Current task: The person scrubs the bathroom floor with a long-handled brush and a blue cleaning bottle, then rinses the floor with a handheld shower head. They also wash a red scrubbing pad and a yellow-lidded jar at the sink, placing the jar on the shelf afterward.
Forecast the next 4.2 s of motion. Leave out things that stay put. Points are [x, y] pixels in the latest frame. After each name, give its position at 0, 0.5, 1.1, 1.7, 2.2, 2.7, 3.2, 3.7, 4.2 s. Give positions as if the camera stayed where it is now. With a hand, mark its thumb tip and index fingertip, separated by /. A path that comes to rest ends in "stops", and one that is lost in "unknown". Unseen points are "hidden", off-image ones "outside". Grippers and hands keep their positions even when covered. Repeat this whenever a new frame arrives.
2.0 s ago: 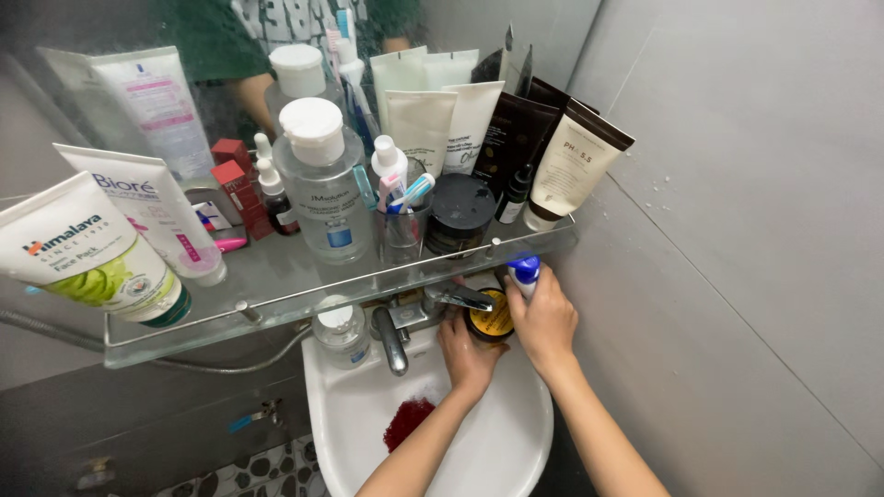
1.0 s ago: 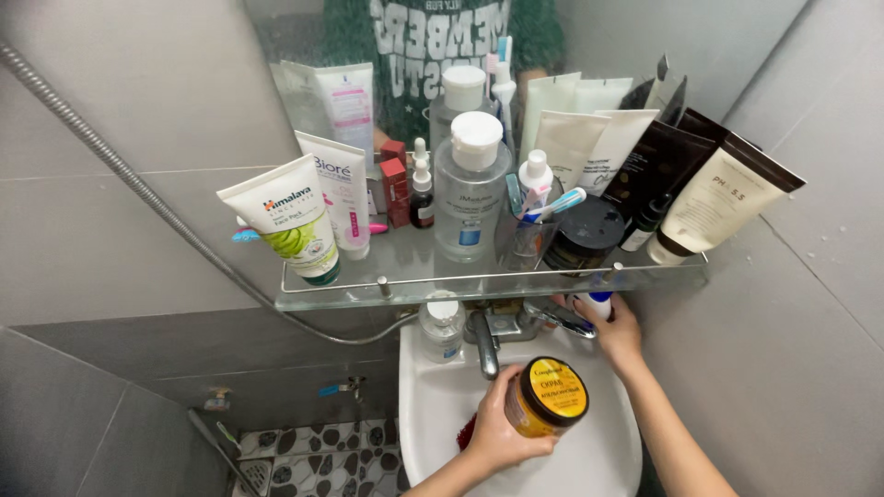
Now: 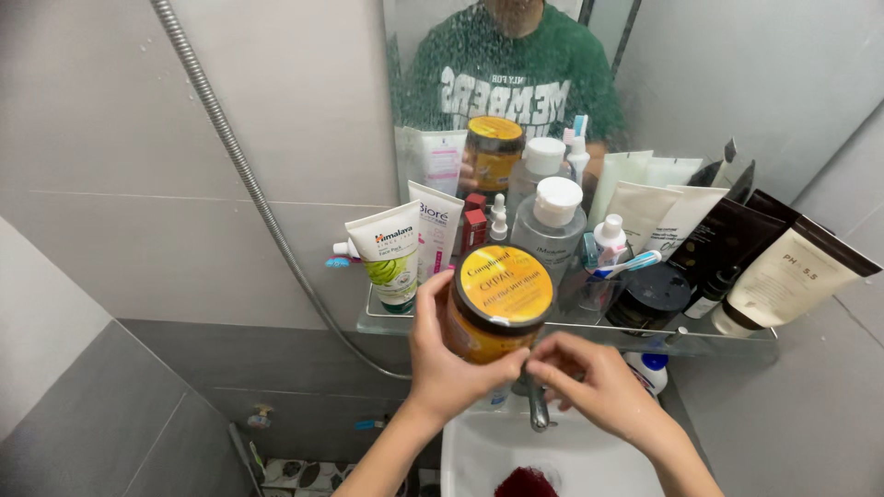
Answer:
yellow-lidded scrub jar: [497, 304] [481, 284] [471, 274] [470, 271] [473, 279] [490, 314] [496, 303] [497, 295] [515, 315]
white and pink Bioré tube: [435, 228] [435, 228] [435, 228] [435, 228] [435, 228] [435, 228] [457, 262] [447, 238] [425, 199]
left hand: [522, 351]/[459, 276] [509, 325]/[443, 265] [478, 323]/[429, 276] [471, 324]/[426, 273] [469, 335]/[428, 291] [466, 364]/[428, 325] [437, 331]/[422, 274] [436, 242]/[424, 237] [442, 211]/[437, 178]
right hand: [531, 371]/[531, 362] [516, 322]/[518, 286] [500, 311]/[510, 284] [485, 312]/[512, 283] [458, 319]/[514, 278] [454, 355]/[515, 276] [466, 345]/[523, 271] [466, 334]/[517, 265] [483, 358]/[541, 285]

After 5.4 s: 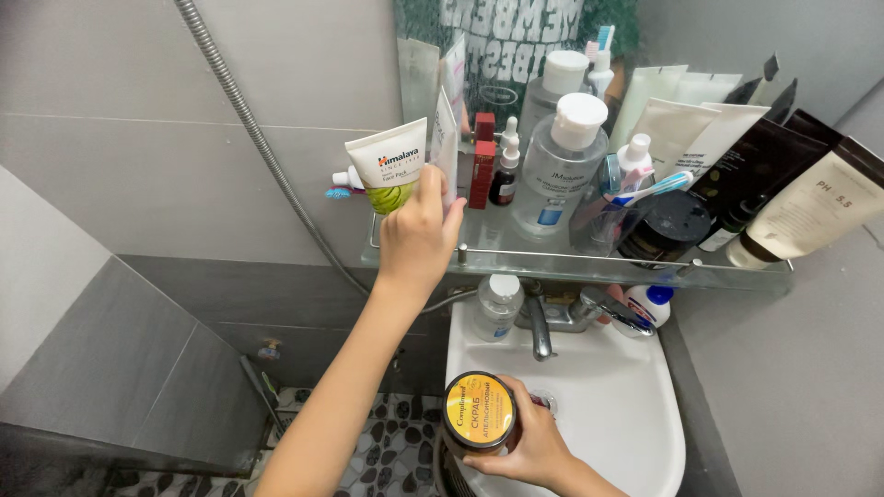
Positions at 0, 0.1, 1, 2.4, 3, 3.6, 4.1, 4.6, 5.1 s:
yellow-lidded scrub jar: [482, 414] [483, 410] [488, 399] [448, 327] [462, 326] [494, 313] [492, 316] stops
white and pink Bioré tube: [445, 145] [441, 141] [435, 150] [438, 162] stops
small clear bottle with white cap: [497, 306] [497, 306] [497, 306] [490, 298] [521, 284] [502, 273] [501, 280] stops
left hand: [464, 200]/[441, 189] [463, 200]/[442, 192] [464, 213]/[446, 225] [464, 355]/[423, 304] [475, 355]/[440, 299] [508, 348]/[470, 286] [509, 344]/[467, 289] [502, 343]/[468, 290] [488, 352]/[466, 332]
right hand: [471, 461]/[492, 376] [472, 456]/[494, 373] [475, 436]/[504, 365] [479, 324]/[517, 270] [496, 303]/[531, 261] [488, 288]/[521, 242] [490, 303]/[512, 259] [492, 307]/[518, 256] [548, 320]/[558, 322]

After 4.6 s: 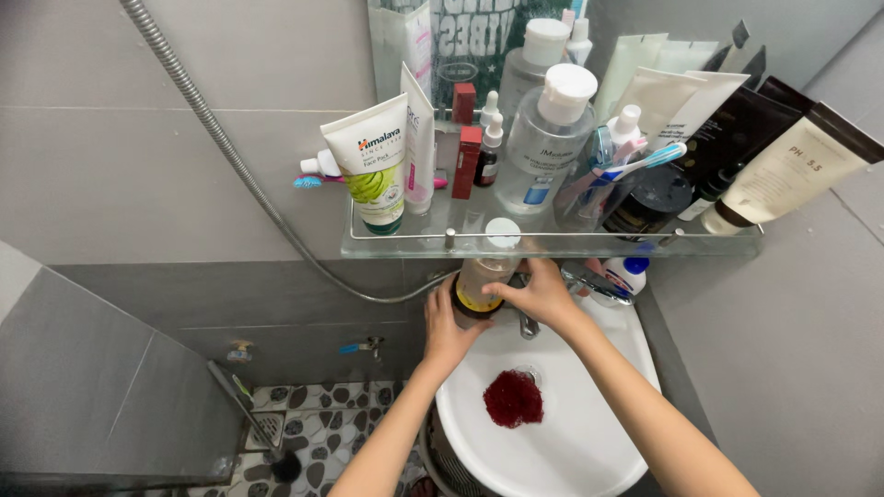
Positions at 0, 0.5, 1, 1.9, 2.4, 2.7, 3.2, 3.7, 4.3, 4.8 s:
red scrubbing pad: [512, 398] [512, 398] [512, 398] [512, 398] [512, 398] [512, 398] [512, 398] [505, 394] [500, 369] [492, 378]
left hand: [490, 326]/[452, 276] [477, 337]/[454, 318] [487, 322]/[451, 288] [490, 312]/[461, 261] [479, 331]/[449, 291] [490, 348]/[487, 342] [526, 339]/[529, 344] [522, 339]/[517, 340] [488, 342]/[502, 349] [482, 355]/[495, 359]
right hand: [482, 292]/[504, 238] [537, 300]/[547, 301] [541, 332]/[544, 341] [480, 282]/[509, 223] [521, 296]/[542, 290] [571, 310]/[575, 328] [588, 272]/[596, 271] [512, 402]/[515, 368] [502, 336]/[498, 347] [483, 351]/[492, 370]

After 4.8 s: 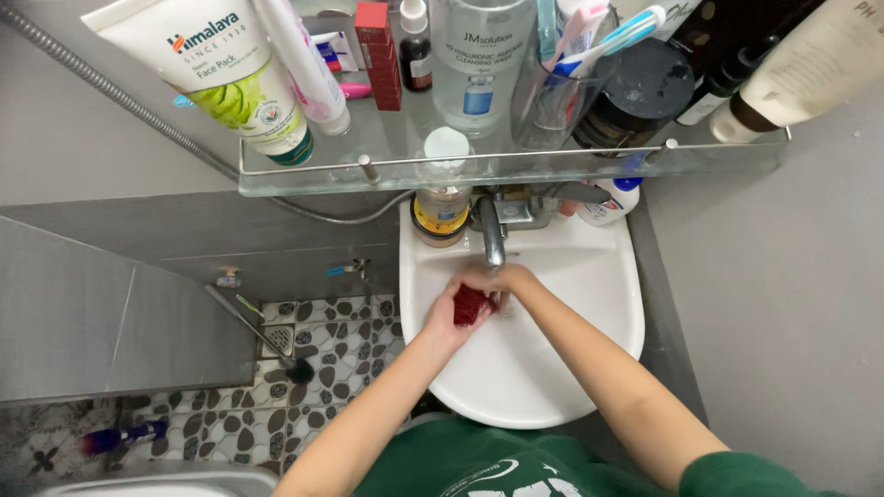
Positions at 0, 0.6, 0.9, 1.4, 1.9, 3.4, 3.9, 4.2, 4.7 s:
red scrubbing pad: [470, 304] [486, 292] [496, 284] [473, 292] [488, 294] [486, 292] [508, 308] [499, 309] [483, 297]
left hand: [456, 282]/[471, 286] [532, 269]/[519, 271] [507, 298]/[491, 260] [475, 279]/[463, 282] [489, 276]/[491, 264] [490, 272]/[491, 269] [514, 275]/[510, 264] [500, 282]/[496, 261] [478, 268]/[475, 270]
right hand: [453, 280]/[467, 298] [505, 257]/[481, 277] [486, 258]/[468, 267] [468, 259]/[464, 262] [508, 305]/[514, 298] [500, 269]/[484, 260] [525, 245]/[484, 259] [499, 251]/[482, 263] [497, 264]/[481, 261]

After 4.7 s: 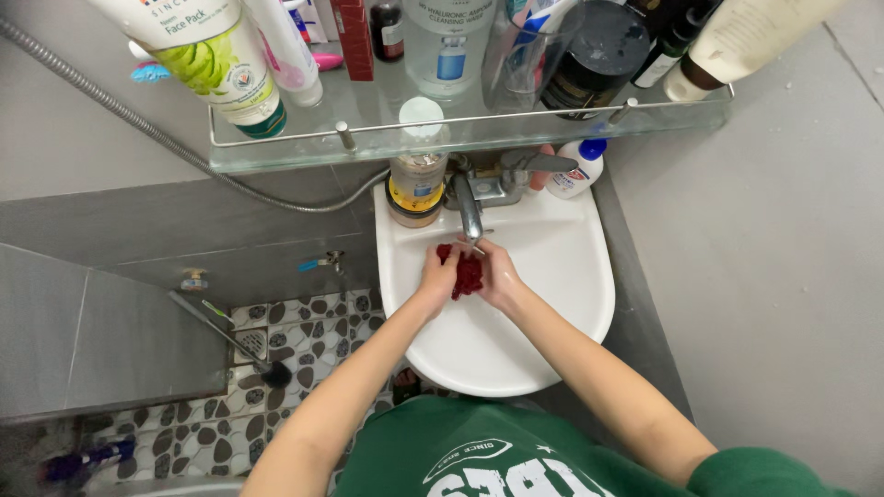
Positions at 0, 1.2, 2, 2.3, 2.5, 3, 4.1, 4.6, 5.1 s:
red scrubbing pad: [463, 272] [471, 265] [460, 285] [453, 291] [465, 289] [469, 287] [457, 296] [478, 275] [478, 275]
left hand: [455, 245]/[452, 248] [449, 253]/[458, 268] [449, 287]/[445, 274] [451, 269]/[452, 260] [464, 243]/[470, 248] [446, 284]/[447, 270] [436, 307]/[451, 287] [389, 337]/[383, 345] [288, 430]/[290, 423]
right hand: [473, 240]/[458, 238] [476, 236]/[454, 230] [459, 261]/[451, 272] [501, 214]/[491, 229] [560, 156]/[535, 170] [574, 180]/[550, 208] [467, 304]/[464, 295] [389, 321]/[401, 319] [316, 365]/[304, 358]

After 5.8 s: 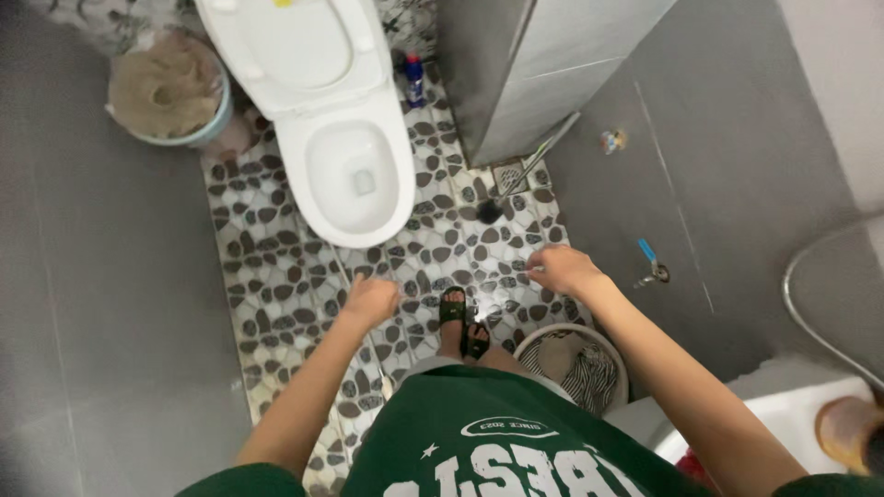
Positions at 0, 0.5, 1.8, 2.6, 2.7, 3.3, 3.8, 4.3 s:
cream handheld sprayer with hose: hidden [390, 391] [390, 391] [389, 393] [385, 394] [394, 393] [332, 409] [268, 417]
left hand: [400, 297]/[391, 297] [341, 398]/[342, 383] [374, 434]/[372, 433] [378, 430]/[377, 428] [375, 430]/[375, 429] [372, 421]/[370, 420] [333, 424]/[325, 418] [259, 441]/[251, 434]
right hand: [530, 277]/[530, 269] [488, 322]/[488, 318] [390, 369]/[381, 373] [386, 389]/[379, 389] [384, 386]/[377, 387] [385, 392]/[385, 389] [331, 418]/[329, 416] [267, 418]/[279, 413]

